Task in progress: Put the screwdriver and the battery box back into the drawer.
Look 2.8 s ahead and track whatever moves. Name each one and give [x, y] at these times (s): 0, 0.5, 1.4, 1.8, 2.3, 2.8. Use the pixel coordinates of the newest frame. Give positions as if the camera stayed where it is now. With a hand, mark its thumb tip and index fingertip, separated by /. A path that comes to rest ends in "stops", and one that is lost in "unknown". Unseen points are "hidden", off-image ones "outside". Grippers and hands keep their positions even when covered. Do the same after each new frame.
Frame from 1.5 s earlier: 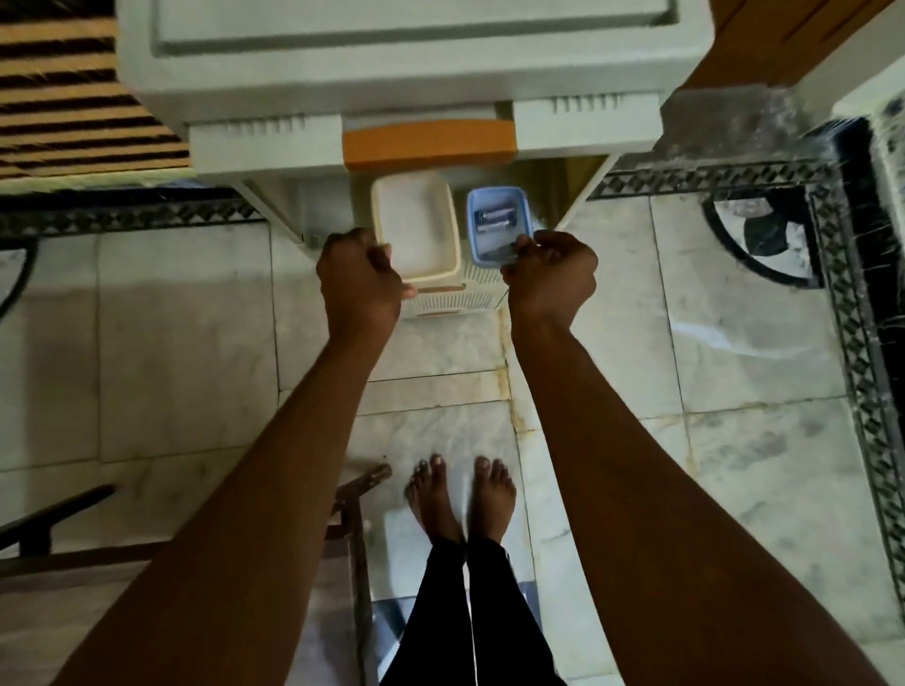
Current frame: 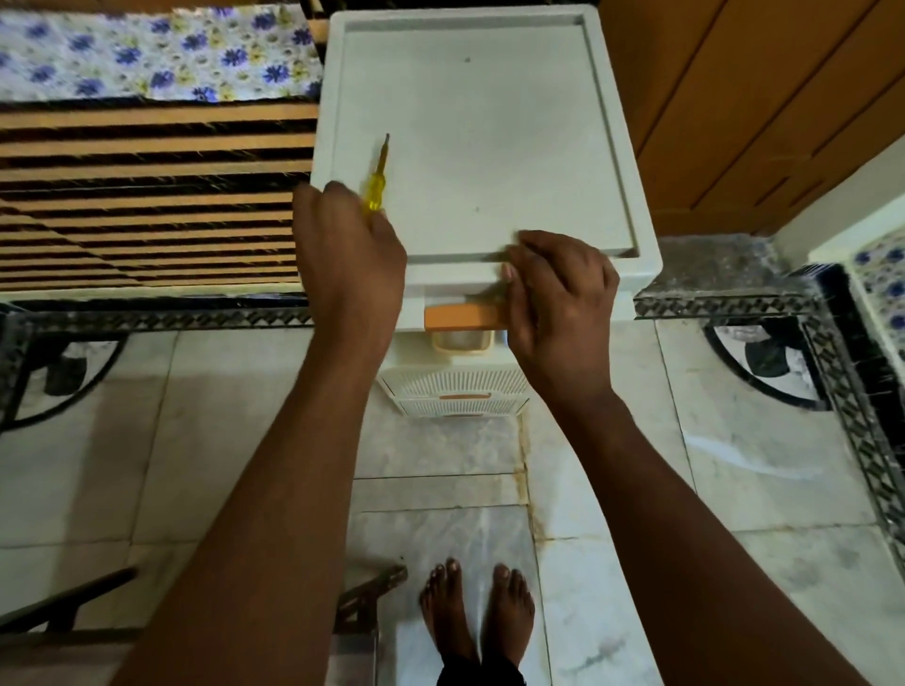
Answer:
yellow screwdriver: [376, 184] [411, 409] [410, 363] [409, 341] hidden hidden
white ribbed drawer flap with orange handle: [470, 308] [470, 308] [470, 308] [478, 310] [479, 346] [479, 401]
left hand: [369, 209]/[357, 207] [415, 439]/[412, 427] [406, 335]/[402, 333] [339, 327]/[343, 317] [346, 382]/[328, 365] [357, 510]/[337, 484]
right hand: [520, 268]/[519, 253] [510, 283]/[519, 246] [529, 304]/[545, 269] [579, 296]/[656, 278] [607, 372]/[636, 369] [636, 477]/[635, 511]

